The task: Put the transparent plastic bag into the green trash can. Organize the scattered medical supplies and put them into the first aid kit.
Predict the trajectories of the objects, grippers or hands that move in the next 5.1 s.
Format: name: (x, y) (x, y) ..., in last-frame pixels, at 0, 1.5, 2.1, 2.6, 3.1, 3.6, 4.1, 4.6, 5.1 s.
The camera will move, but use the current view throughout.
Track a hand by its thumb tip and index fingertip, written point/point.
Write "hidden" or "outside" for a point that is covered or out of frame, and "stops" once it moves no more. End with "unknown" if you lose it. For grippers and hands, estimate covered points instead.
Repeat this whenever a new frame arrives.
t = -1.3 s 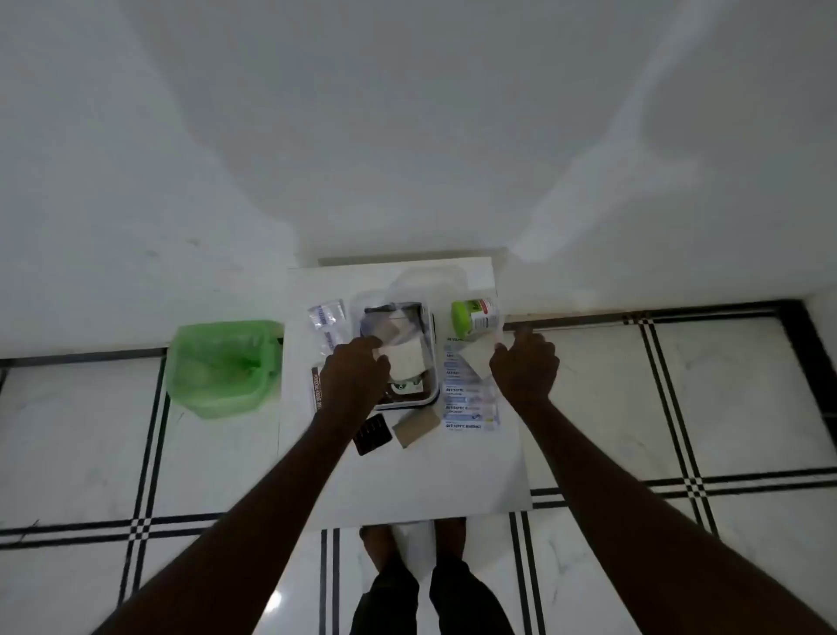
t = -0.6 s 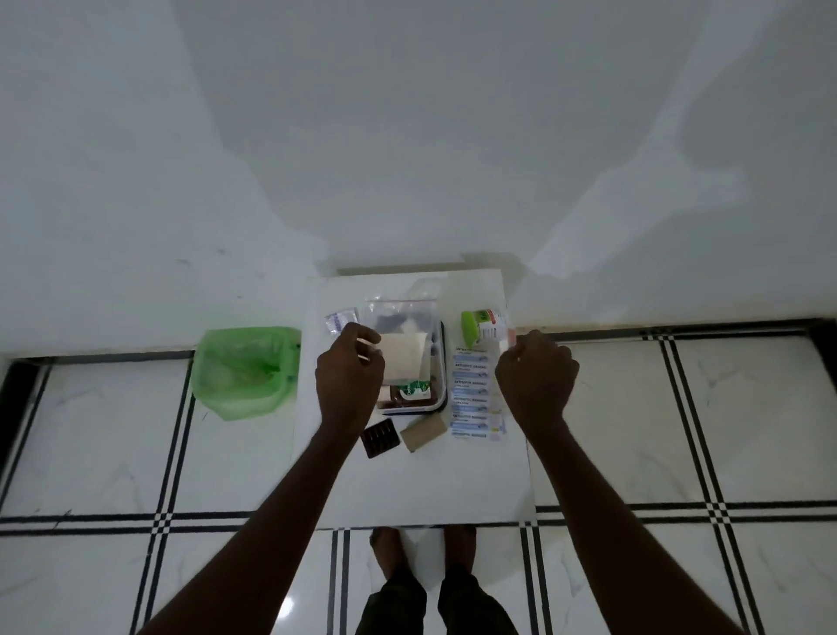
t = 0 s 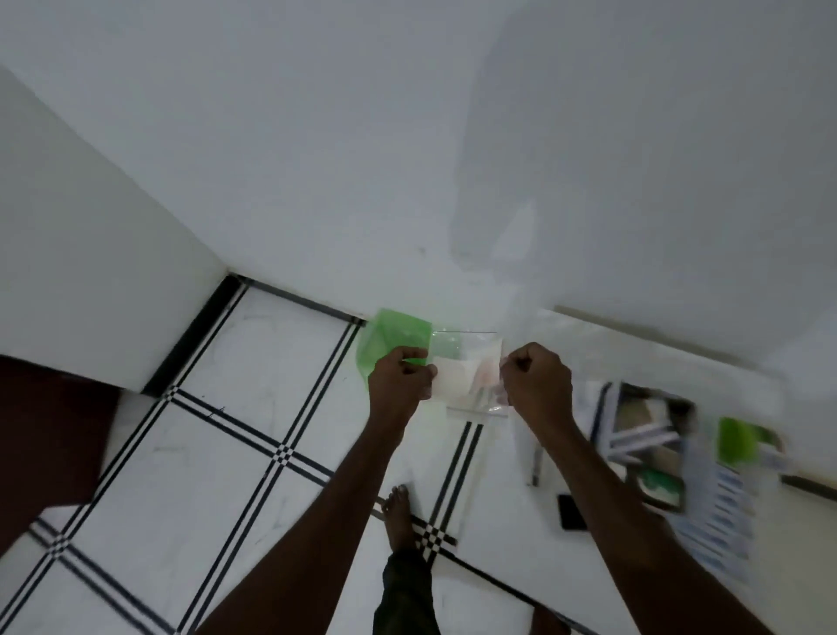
transparent plastic bag with white label: (462, 372) hidden (413, 345) stops
small white wrapper: (490, 372) hidden (426, 371) stops
black blister pack: (572, 512) (572, 512) (572, 512) (589, 511) (573, 498) (585, 401) (635, 388) stops
beige bandage roll: (645, 534) (645, 534) (645, 534) (641, 536) (686, 473) (635, 456) (644, 457) (649, 457) (689, 466)
left hand: (431, 372)/(424, 361) (421, 299)/(430, 299) (644, 425)/(656, 428) (603, 514)/(607, 513) (581, 516)/(578, 503) (591, 420)/(592, 410) (631, 392)/(625, 393) (628, 404)/(630, 410) (648, 395)/(656, 389)
right hand: (510, 363)/(503, 367) (456, 292)/(450, 294) (727, 448)/(713, 440) (613, 541)/(673, 536) (657, 472)/(700, 458) (643, 458)/(649, 444) (638, 470)/(649, 454) (635, 470)/(641, 451) (680, 470)/(678, 449)

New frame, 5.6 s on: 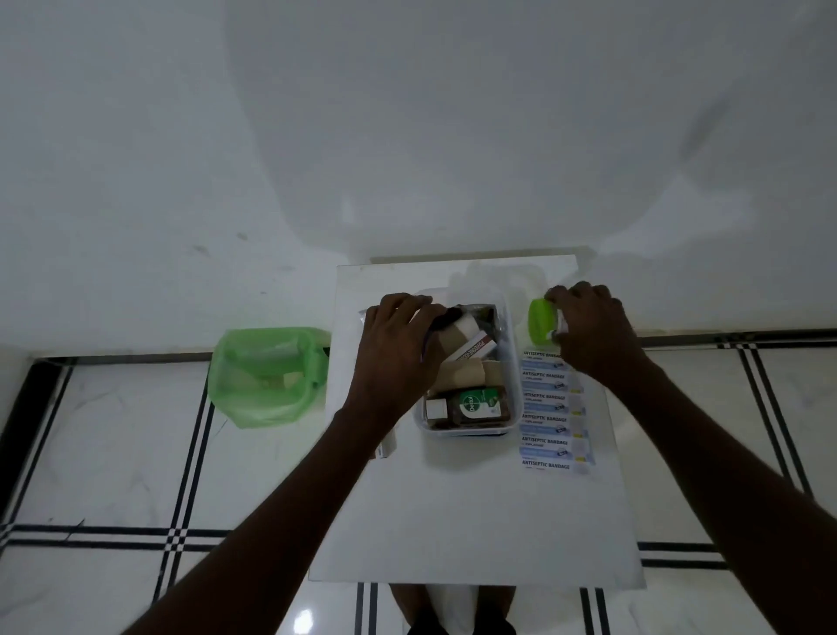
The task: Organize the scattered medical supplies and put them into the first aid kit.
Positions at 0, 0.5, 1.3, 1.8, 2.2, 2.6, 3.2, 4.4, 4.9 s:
green-capped medicine jar: (555, 322) (443, 326) (461, 331) (458, 325) (458, 327) (451, 328) (451, 328) (451, 328) hidden
long white ointment carton: (383, 446) (383, 446) (426, 364) (502, 333) (493, 345) (487, 329) hidden (500, 336) (500, 336)
silver blister pack: (364, 318) (364, 318) (364, 318) (364, 318) (364, 318) (383, 324) (376, 322) (465, 381) hidden
strip of adhesive bandages: (555, 411) (555, 411) (555, 411) (555, 411) (555, 411) (555, 411) (555, 411) (571, 376) (468, 357)
left hand: (432, 338)/(437, 315) (386, 360)/(389, 335) (444, 374)/(408, 335) (453, 355)/(451, 331) (448, 359)/(449, 334) (379, 328)/(381, 314) (364, 313)/(354, 307) (439, 356)/(434, 313) (437, 359)/(417, 314)
right hand: (557, 342)/(558, 300) (456, 342)/(445, 305) (470, 343)/(468, 341) (495, 318)/(511, 303) (491, 365)/(507, 316) (469, 345)/(490, 304) (424, 365)/(443, 316) (578, 358)/(592, 340) (485, 339)/(497, 315)

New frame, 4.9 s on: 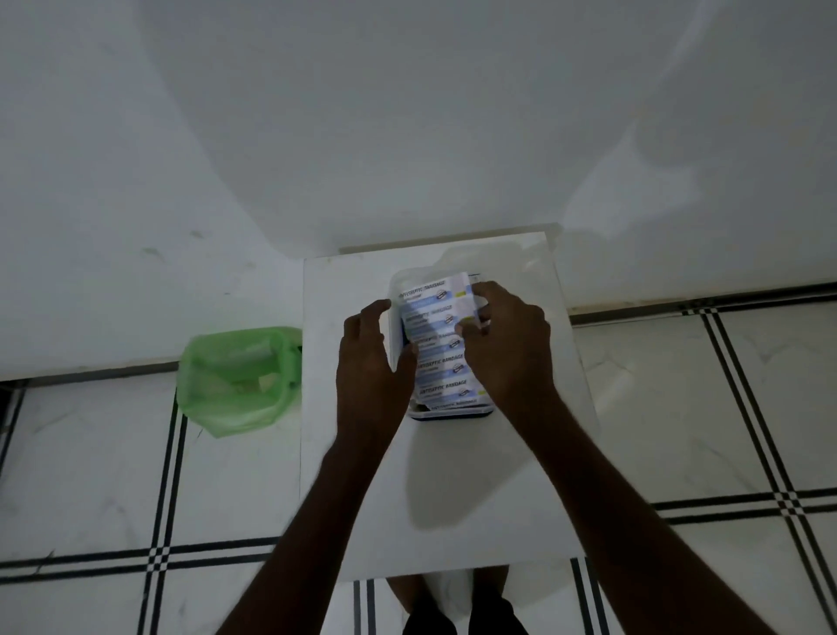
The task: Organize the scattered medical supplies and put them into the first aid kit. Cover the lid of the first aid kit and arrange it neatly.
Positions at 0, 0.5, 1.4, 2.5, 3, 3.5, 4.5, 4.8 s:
clear plastic first aid box: (442, 340) (442, 339) (408, 344) hidden hidden hidden hidden hidden
dark lid with first aid label: (451, 415) (452, 412) (469, 331) (448, 328) (446, 327) (450, 328) (444, 334) (440, 340)
left hand: (412, 346)/(388, 302) (389, 350)/(392, 361) (390, 333)/(399, 328) (417, 368)/(403, 364) (411, 346)/(384, 334) (392, 273)/(400, 271) (386, 280)/(400, 285) (385, 317)/(400, 307)
right hand: (459, 321)/(470, 296) (497, 373)/(499, 369) (409, 345)/(414, 324) (492, 365)/(501, 374) (485, 343)/(502, 339) (468, 251)/(462, 272) (483, 271)/(469, 293) (477, 304)/(468, 320)

